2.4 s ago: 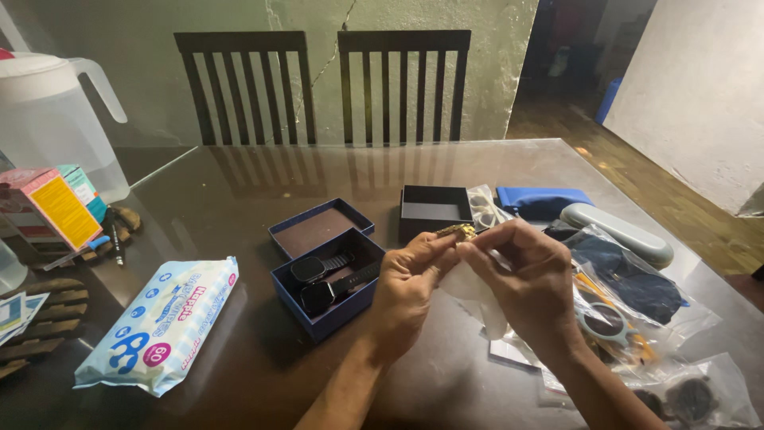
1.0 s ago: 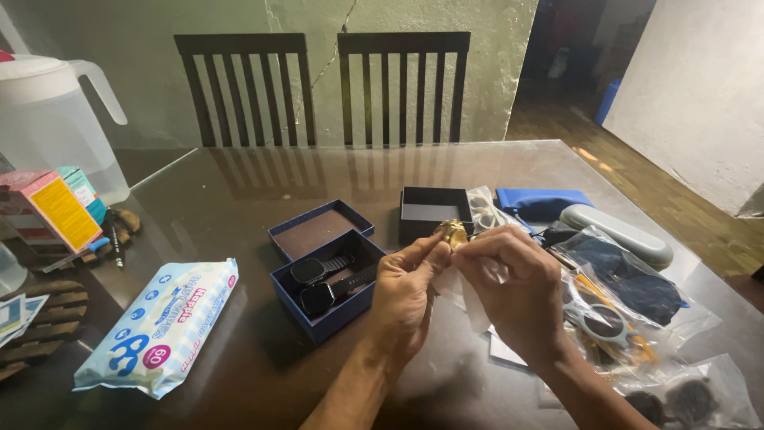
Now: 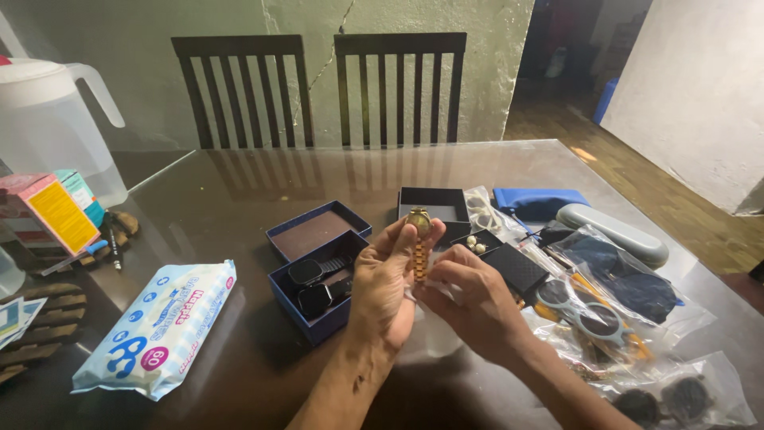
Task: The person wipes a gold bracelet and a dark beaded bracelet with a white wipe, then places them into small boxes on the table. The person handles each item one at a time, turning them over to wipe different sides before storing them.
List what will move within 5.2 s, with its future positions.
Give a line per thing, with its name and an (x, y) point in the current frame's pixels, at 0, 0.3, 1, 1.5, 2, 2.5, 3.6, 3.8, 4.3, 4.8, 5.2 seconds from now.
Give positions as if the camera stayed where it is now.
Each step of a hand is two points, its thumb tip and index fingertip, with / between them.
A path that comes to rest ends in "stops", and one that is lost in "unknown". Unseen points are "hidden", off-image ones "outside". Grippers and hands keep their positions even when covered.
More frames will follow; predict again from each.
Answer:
gold bracelet watch: (419, 241) (388, 236) (399, 230) (408, 238) (418, 251) (400, 244) (317, 245) (333, 240) (318, 234) (262, 293) hidden
white wipe: (434, 322) (435, 298) (448, 289) (439, 323) stops
black smartwatch with ribbed strap: (308, 270) (308, 270) (308, 270) (308, 270) (308, 270) (308, 270) hidden hidden hidden (281, 267) (281, 268)
black square smartwatch: (315, 299) (315, 299) (315, 299) (315, 299) (315, 299) (315, 299) (345, 271) (357, 268) (349, 264) hidden hidden
left hand: (412, 230)/(421, 219) (372, 221)/(382, 212) (367, 218)/(389, 221) (415, 234)/(421, 226) (433, 247)/(433, 234) (424, 244)/(410, 243) (339, 297)/(341, 264) (348, 294)/(349, 272) (341, 286)/(336, 267) (275, 288)/(280, 274) (274, 285)/(276, 275)
right hand: (420, 295)/(427, 285) (442, 270)/(434, 270) (441, 260)/(433, 270) (421, 299)/(438, 225) (437, 258)/(426, 256) (426, 254)/(414, 259) (360, 243)/(367, 255) (373, 240)/(379, 254) (359, 234)/(362, 245) (313, 286)/(318, 293) (300, 304)/(302, 310)

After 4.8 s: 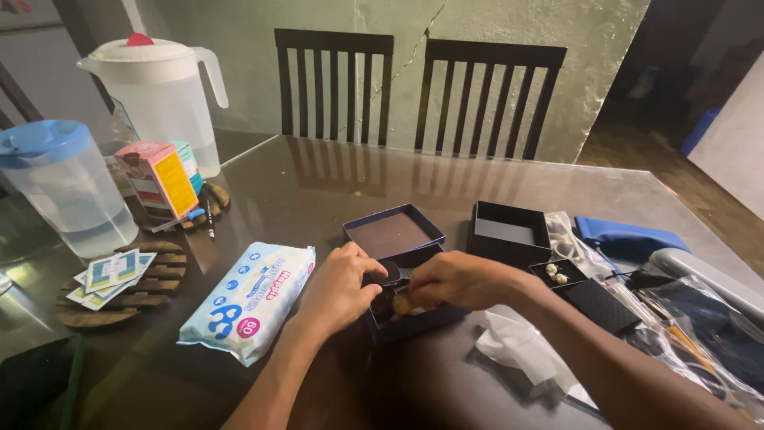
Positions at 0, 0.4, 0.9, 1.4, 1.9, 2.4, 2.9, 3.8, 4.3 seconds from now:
gold bracelet watch: (401, 305) hidden hidden hidden (414, 315) stops
black smartwatch with ribbed strap: (384, 272) (384, 273) (384, 271) (387, 276) (388, 275) (404, 275) (410, 278) stops
left hand: (376, 291)/(382, 279) (375, 288)/(378, 279) (383, 305)/(386, 284) (385, 304)/(385, 290) (382, 298)/(384, 280) (400, 304)/(400, 277) (400, 302)/(406, 289) (389, 299)/(394, 286) (395, 305)/(397, 289)
right hand: (418, 298)/(419, 305) (401, 313)/(398, 318) (403, 310)/(401, 315) (412, 312)/(411, 316) (446, 279)/(431, 265) (439, 269)/(435, 264) (442, 275)/(444, 273) (431, 284)/(425, 274) (442, 289)/(430, 276)

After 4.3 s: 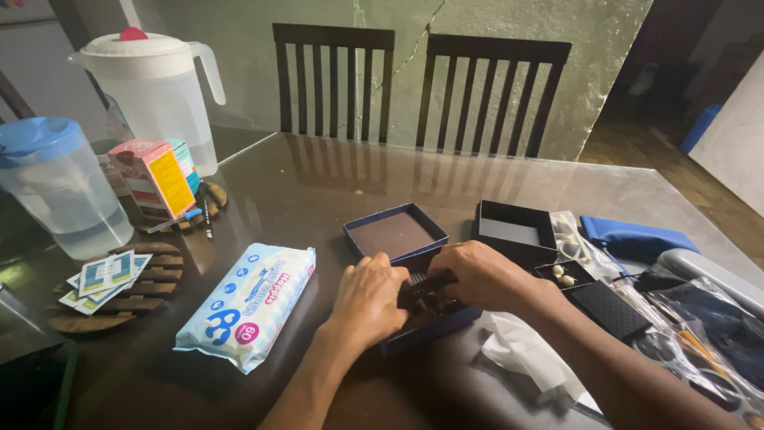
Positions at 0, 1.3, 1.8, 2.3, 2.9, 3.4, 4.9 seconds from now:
navy blue box: (427, 308) (425, 306) (420, 299) (441, 301) (433, 302) (433, 302) (419, 275)
black smartwatch with ribbed strap: (414, 281) (395, 278) (395, 278) (435, 284) (385, 234) stops
left hand: (399, 307)/(402, 291) (376, 308)/(366, 286) (373, 278)/(360, 250) (439, 292)/(442, 279) (406, 251)/(401, 223) (381, 238)/(370, 215) (356, 224)/(354, 208)
right hand: (448, 291)/(436, 277) (438, 280)/(424, 254) (464, 244)/(464, 229) (554, 278)/(546, 262) (621, 290)/(616, 273) (525, 404)/(502, 359) (469, 292)/(462, 270)

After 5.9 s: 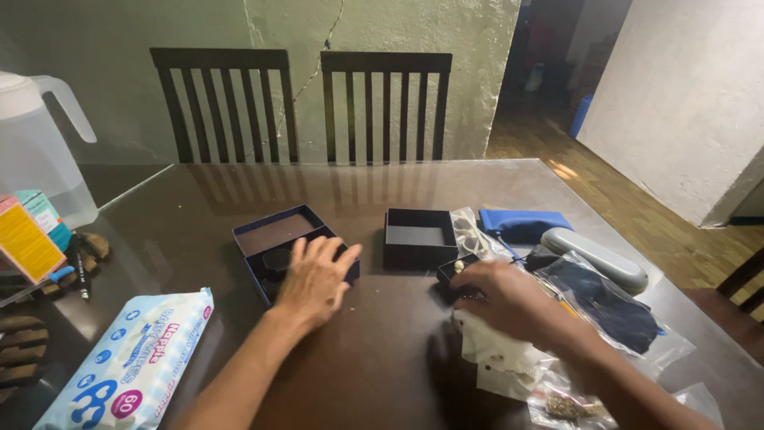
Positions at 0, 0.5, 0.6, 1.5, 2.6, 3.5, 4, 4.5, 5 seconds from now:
white wipe: (495, 344) (495, 344) (495, 344) (495, 344) (495, 344) (495, 344) (495, 344) outside outside
empty black box: (419, 238) (417, 236) (413, 237) (386, 337) (376, 375) (363, 389) (338, 356) (332, 361) (332, 361)
left hand: (343, 282)/(356, 243) (396, 248)/(398, 248) (391, 247)/(393, 250) (381, 391)/(376, 375) (379, 423)/(377, 417) outside (370, 425)/(352, 406) (436, 388)/(446, 384) (499, 359)/(492, 355)
right hand: (461, 309)/(456, 286) (443, 264)/(447, 239) (445, 266)/(448, 240) (439, 290)/(429, 262) outside/(435, 401) outside/(379, 348) (495, 370)/(486, 310) (550, 421)/(539, 388) outside

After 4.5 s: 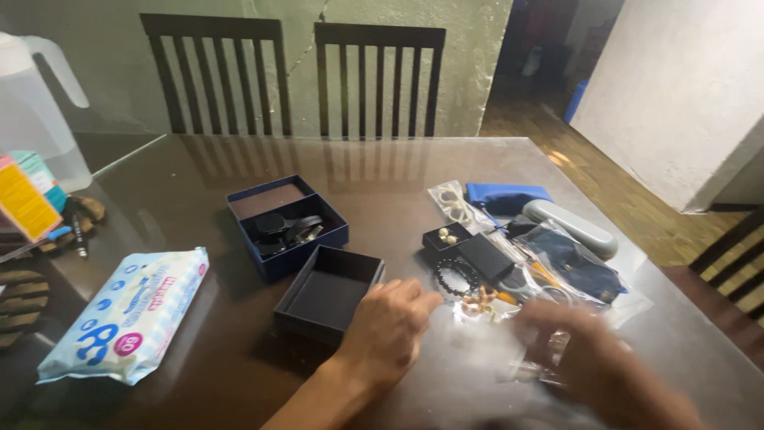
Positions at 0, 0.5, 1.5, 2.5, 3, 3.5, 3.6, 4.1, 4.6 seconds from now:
white wipe: (492, 346) (470, 404) (543, 356) (461, 265) (445, 293) (459, 294) (464, 292) (436, 274) (458, 282)
dark beaded bracelet: (456, 277) (461, 282) (469, 290) (421, 258) (426, 271) (432, 284) (431, 284) (426, 319) (439, 323)
left hand: (421, 319)/(430, 316) (479, 301)/(473, 299) (465, 302)/(461, 288) (418, 252)/(418, 242) (430, 274)/(438, 245) (431, 278)/(434, 236) (430, 275)/(435, 238) (422, 272)/(427, 247) (438, 285)/(427, 267)
right hand: (520, 349)/(512, 321) (501, 424)/(496, 405) (566, 337)/(547, 321) (465, 270)/(462, 235) (446, 267)/(432, 275) (476, 264)/(455, 262) (483, 260)/(464, 255) (442, 279)/(427, 278) (453, 280)/(437, 279)

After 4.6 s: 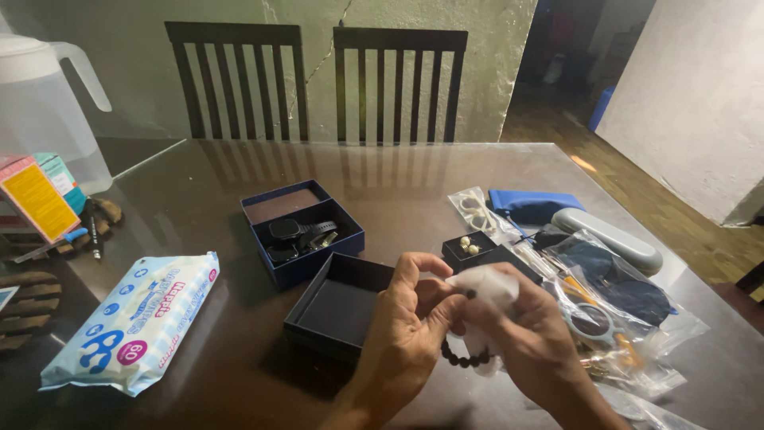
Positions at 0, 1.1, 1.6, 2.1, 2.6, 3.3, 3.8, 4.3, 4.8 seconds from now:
white wipe: (483, 294) (464, 289) (468, 297) (465, 288) (471, 290) (474, 299) (477, 296) (492, 286) (460, 311)
dark beaded bracelet: (466, 340) (457, 334) (458, 322) (453, 325) (453, 310) (461, 317) (462, 316) (448, 307) (443, 330)
left hand: (464, 297)/(451, 277) (451, 287)/(451, 279) (443, 278)/(440, 267) (446, 285)/(447, 271) (431, 274)/(440, 264) (463, 301)/(461, 286) (467, 298)/(464, 289) (450, 281)/(449, 287) (443, 279)/(447, 280)
right hand: (480, 292)/(461, 290) (462, 289)/(450, 285) (484, 276)/(460, 278) (462, 294)/(452, 278) (481, 285)/(469, 281) (483, 283)/(460, 287) (482, 290)/(466, 291) (519, 264)/(489, 262) (462, 294)/(448, 289)

